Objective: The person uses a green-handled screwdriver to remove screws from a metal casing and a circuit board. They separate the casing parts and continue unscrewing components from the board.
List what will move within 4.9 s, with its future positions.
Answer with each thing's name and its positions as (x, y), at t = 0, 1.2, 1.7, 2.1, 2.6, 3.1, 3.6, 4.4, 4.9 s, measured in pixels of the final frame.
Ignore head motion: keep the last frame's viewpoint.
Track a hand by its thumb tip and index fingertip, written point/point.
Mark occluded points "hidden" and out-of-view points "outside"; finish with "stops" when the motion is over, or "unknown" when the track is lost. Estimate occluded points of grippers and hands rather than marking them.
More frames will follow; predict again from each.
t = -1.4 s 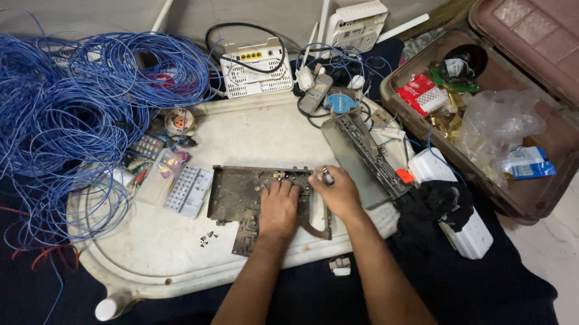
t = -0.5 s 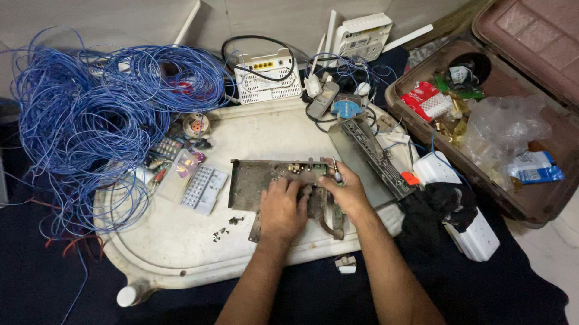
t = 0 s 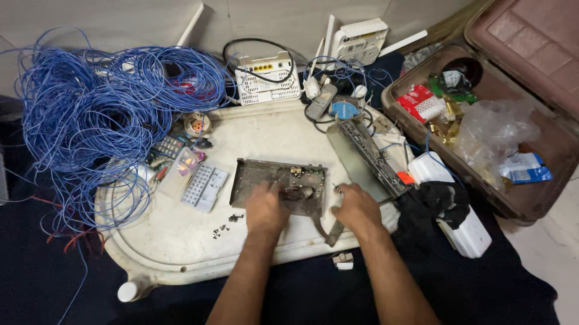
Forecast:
green-handled screwdriver: (338, 190) (305, 220) (307, 222) (341, 184) (325, 195) (332, 192) (336, 191) (327, 213) (314, 192)
dusty metal casing: (279, 187) (279, 187) (279, 187) (281, 185) (285, 195) (272, 187) (271, 184) (277, 163) (284, 162)
small square circuit board: hidden (268, 222) (271, 225) (262, 218) (248, 208) (233, 197) stops
narrow brown circuit strip with ribbon cable: (336, 231) (282, 211) (282, 228) (272, 200) (271, 172) (244, 191) stops
left hand: (278, 197)/(278, 181) (264, 202)/(258, 203) (282, 195)/(258, 194) (274, 180)/(258, 177) (274, 183)/(261, 168) (296, 214)/(293, 201) (305, 231)/(304, 205) (288, 195)/(288, 188) (283, 193)/(286, 185)
right hand: (332, 209)/(339, 187) (283, 211)/(289, 216) (283, 217)/(286, 216) (323, 189)/(336, 173) (312, 216)/(322, 190) (316, 198)/(320, 196) (320, 191)/(321, 196) (311, 180)/(301, 191) (301, 196)/(300, 190)

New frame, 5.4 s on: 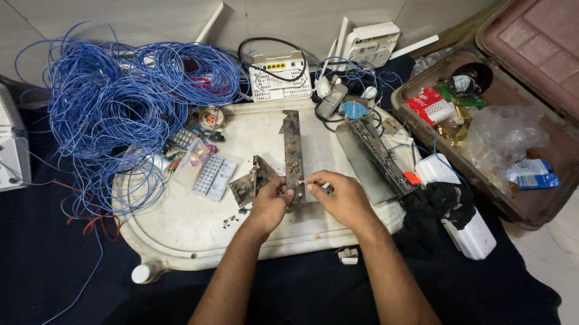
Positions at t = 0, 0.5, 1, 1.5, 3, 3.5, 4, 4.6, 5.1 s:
green-handled screwdriver: (322, 187) (322, 187) (327, 192) (332, 152) (314, 166) (325, 172) (307, 164) (302, 172) (319, 167)
dusty metal casing: (293, 158) (295, 158) (294, 158) (287, 164) (298, 167) (295, 166) (301, 164) (312, 159) (306, 164)
left hand: (292, 191)/(293, 184) (294, 192)/(293, 185) (293, 192)/(280, 177) (286, 192)/(280, 169) (283, 185)/(284, 174) (280, 183)/(281, 172) (287, 185)/(289, 172) stops
right hand: (309, 188)/(308, 181) (310, 189)/(310, 182) (332, 173)/(321, 159) (315, 166)/(309, 165) (294, 183)/(297, 178) (296, 182)/(299, 179) (295, 181)/(303, 177) (295, 186)/(305, 184) (300, 182)/(306, 177)

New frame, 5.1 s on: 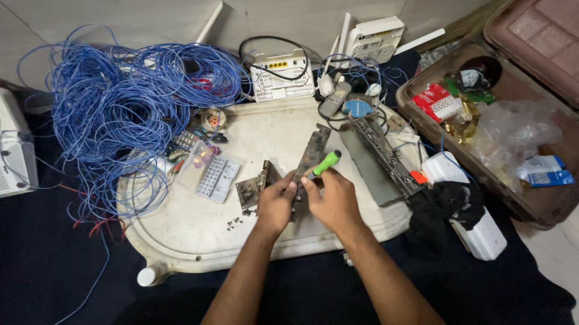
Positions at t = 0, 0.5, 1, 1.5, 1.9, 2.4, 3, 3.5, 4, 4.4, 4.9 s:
green-handled screwdriver: (323, 164) (327, 158) (322, 160) (333, 159) (328, 159) (328, 160) (322, 163) (338, 174) (336, 169) (328, 173) (319, 177)
dusty metal casing: (309, 161) (309, 160) (310, 161) (308, 163) (308, 163) (308, 164) (308, 164) (290, 168) (286, 167) (287, 170) (288, 172)
left hand: (294, 184)/(296, 172) (292, 183)/(293, 170) (288, 187)/(296, 174) (285, 188)/(295, 174) (286, 188)/(294, 171) (287, 189)/(296, 172) (286, 185)/(294, 170) (264, 171)/(263, 163) (272, 175)/(253, 166) (268, 178)/(257, 169) (268, 178)/(258, 170)
right hand: (303, 180)/(310, 175) (306, 175)/(308, 171) (300, 177)/(302, 171) (304, 173)/(306, 168) (303, 173)/(306, 168) (307, 171)/(310, 166) (305, 173)/(308, 168) (327, 193)/(335, 192) (323, 188)/(329, 188) (308, 182)/(312, 175) (297, 190)/(300, 185)

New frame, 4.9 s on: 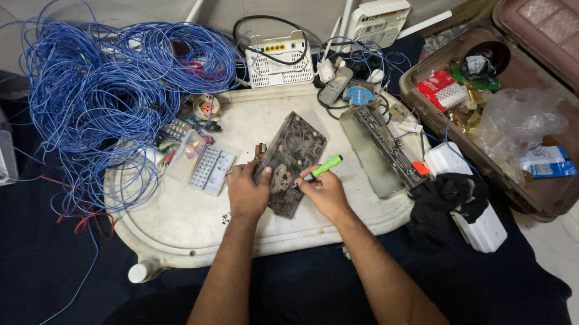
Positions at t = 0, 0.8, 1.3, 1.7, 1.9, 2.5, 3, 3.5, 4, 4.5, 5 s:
green-handled screwdriver: (322, 169) (316, 188) (322, 175) (339, 182) (350, 187) (372, 170) (306, 181) (310, 165) (308, 193) (296, 194) (300, 193)
dusty metal casing: (290, 163) (290, 164) (296, 163) (323, 176) (323, 177) (313, 189) (313, 189) (307, 189) (306, 196) stops
small square circuit board: (242, 185) (242, 185) (242, 185) (242, 185) (242, 185) (251, 183) (253, 165) stops
narrow brown circuit strip with ribbon cable: (260, 152) (260, 152) (260, 152) (260, 152) (260, 152) (271, 180) (276, 161) stops
left hand: (269, 170)/(257, 161) (268, 170)/(257, 161) (290, 176)/(273, 161) (309, 204)/(311, 175) (307, 212)/(308, 187) (268, 198)/(259, 195) (262, 199)/(245, 187) (281, 208)/(280, 183) stops
right hand: (299, 182)/(302, 176) (304, 200)/(301, 195) (317, 196)/(327, 190) (339, 193)/(346, 182) (353, 201)/(366, 196) (376, 158)/(389, 155) (301, 183)/(303, 171) (311, 165)/(306, 157) (302, 203)/(303, 188) (291, 200)/(293, 191) (291, 199)/(292, 190)

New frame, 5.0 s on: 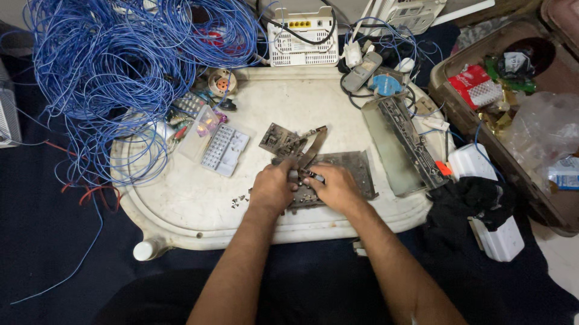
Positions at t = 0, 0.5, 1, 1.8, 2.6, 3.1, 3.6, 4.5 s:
right hand: (304, 181)/(307, 173) (303, 184)/(306, 175) (301, 180)/(305, 172) (306, 178)/(307, 173) (317, 181)/(308, 175) (315, 187)/(308, 176) (322, 184)/(311, 174) (316, 184)/(311, 175)

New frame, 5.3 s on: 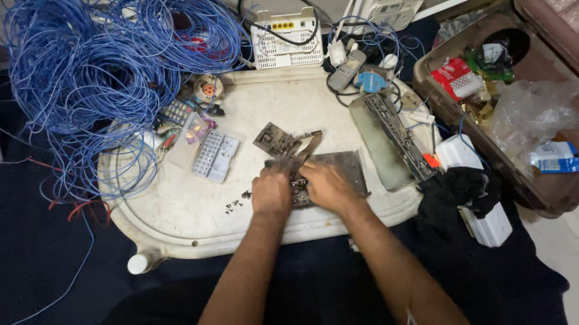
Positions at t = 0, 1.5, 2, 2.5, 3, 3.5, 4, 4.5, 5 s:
green-handled screwdriver: hidden (305, 175) (307, 174) (332, 156) (306, 172) (311, 171) (306, 174) (311, 173) (316, 172)
left hand: (283, 182)/(286, 176) (293, 190)/(289, 170) (294, 191)/(283, 172) (297, 191)/(285, 170) (294, 187)/(289, 169) (291, 187)/(289, 165) (292, 188)/(288, 174) (286, 184)/(286, 173) (294, 179)/(286, 171)
right hand: (311, 185)/(305, 176) (301, 179)/(305, 176) (300, 180)/(304, 175) (319, 158)/(316, 151) (303, 180)/(306, 173) (303, 178)/(302, 170) (303, 181)/(304, 175) (310, 180)/(302, 174) (303, 174)/(304, 170)

